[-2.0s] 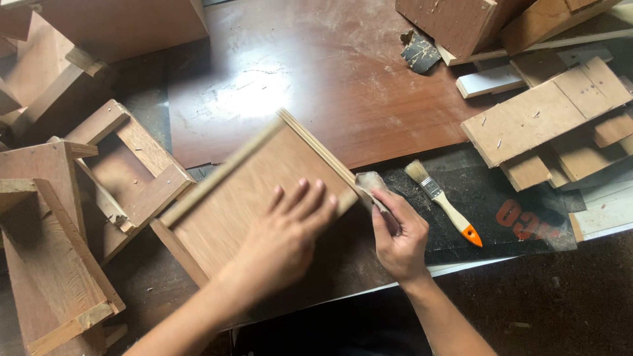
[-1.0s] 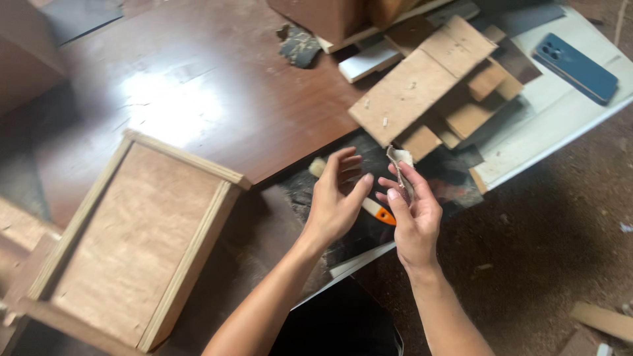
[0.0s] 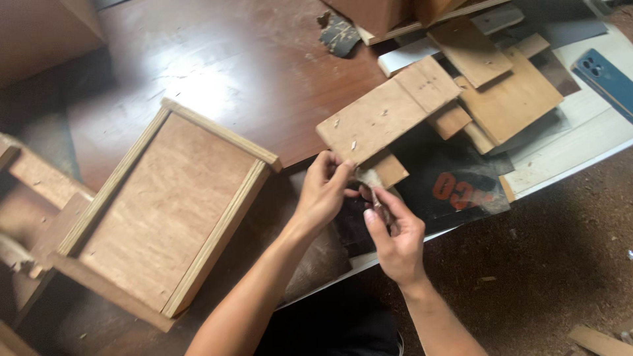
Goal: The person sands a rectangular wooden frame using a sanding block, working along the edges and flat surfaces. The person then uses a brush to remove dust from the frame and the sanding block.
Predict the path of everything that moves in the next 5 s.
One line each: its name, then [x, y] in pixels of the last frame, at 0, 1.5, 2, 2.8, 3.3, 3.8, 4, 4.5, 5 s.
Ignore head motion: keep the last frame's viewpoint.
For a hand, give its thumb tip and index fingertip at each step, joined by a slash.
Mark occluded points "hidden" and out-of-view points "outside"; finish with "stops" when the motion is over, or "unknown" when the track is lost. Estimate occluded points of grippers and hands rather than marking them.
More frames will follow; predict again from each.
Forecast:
rectangular plywood frame box: [166, 212] [166, 212] [166, 212] [166, 212] [155, 166] [160, 149] [160, 134] [157, 143] [157, 143]
piece of maroon sandpaper: [374, 193] [318, 204] [350, 203] [280, 184] [276, 192] [292, 165] [288, 172] [290, 178] [294, 166]
small nailed wooden board with legs: [389, 113] [337, 171] [332, 168] [281, 146] [283, 140] [281, 116] stops
left hand: [349, 160]/[349, 164] [243, 272]/[236, 244] [231, 284]/[221, 260] [219, 288]/[217, 279] [203, 260]/[151, 235] [195, 239]/[169, 213] [205, 222]/[177, 195] [249, 243]/[241, 224] [300, 197]/[304, 177]
right hand: [368, 213]/[371, 187] [291, 241]/[330, 194] [332, 231]/[352, 194] [285, 220]/[292, 178] [282, 225]/[286, 190] [297, 195]/[297, 165] [292, 211]/[294, 178] [364, 215]/[384, 197] [390, 215]/[400, 207]

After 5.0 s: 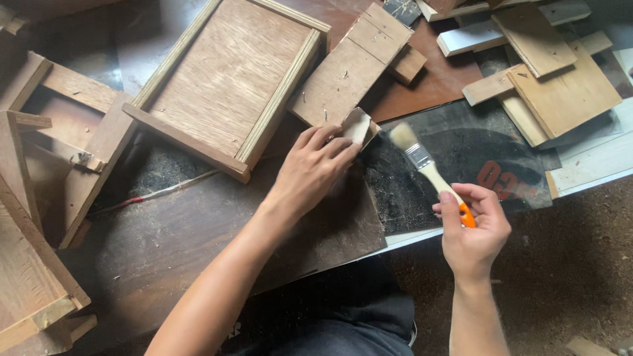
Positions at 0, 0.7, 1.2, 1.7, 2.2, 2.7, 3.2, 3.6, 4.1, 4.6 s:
piece of maroon sandpaper: [355, 129] [323, 163] [265, 185] [229, 178] [224, 181] [216, 182] [91, 297] [124, 293] [99, 314] [169, 310]
paintbrush with orange-tipped handle: [432, 174] [365, 221] [422, 214] [385, 195] [357, 189] [359, 195] [201, 273] [150, 339] [144, 296] [167, 233]
left hand: [350, 164]/[358, 143] [303, 173]/[302, 165] [247, 190]/[238, 188] [218, 190]/[213, 185] [216, 199]/[216, 194] [209, 197]/[208, 196] [90, 324]/[93, 311] [121, 316]/[124, 306] [97, 337]/[98, 332] [177, 327]/[181, 318]
right hand: [445, 192]/[455, 186] [409, 210]/[399, 203] [462, 202]/[462, 206] [424, 202]/[428, 207] [407, 207]/[421, 209] [420, 207]/[433, 206] [258, 282]/[258, 271] [218, 326]/[211, 310] [205, 290]/[199, 278] [222, 247]/[212, 231]

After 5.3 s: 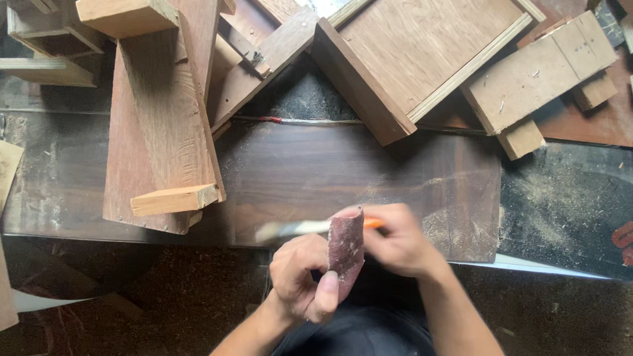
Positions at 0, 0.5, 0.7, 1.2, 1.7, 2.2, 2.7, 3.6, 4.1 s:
piece of maroon sandpaper: [345, 252] [360, 271] [373, 267] [408, 263] [368, 169] [354, 159] [371, 172] [372, 179] [398, 185]
paintbrush with orange-tipped handle: [316, 227] [336, 243] [427, 209] [403, 222] [484, 207] [424, 236] [376, 280] [423, 252] [445, 261]
left hand: [331, 271]/[331, 262] [345, 292]/[344, 279] [362, 283]/[362, 276] [394, 285]/[396, 276] [354, 188]/[349, 188] [344, 177]/[337, 177] [358, 190]/[353, 189] [360, 196]/[354, 195] [383, 201]/[378, 199]
right hand: [351, 229]/[340, 219] [379, 264]/[376, 252] [433, 244]/[434, 230] [431, 259]/[430, 241] [492, 230]/[496, 224] [447, 253]/[449, 246] [416, 281]/[414, 272] [469, 257]/[451, 251] [498, 273]/[502, 273]

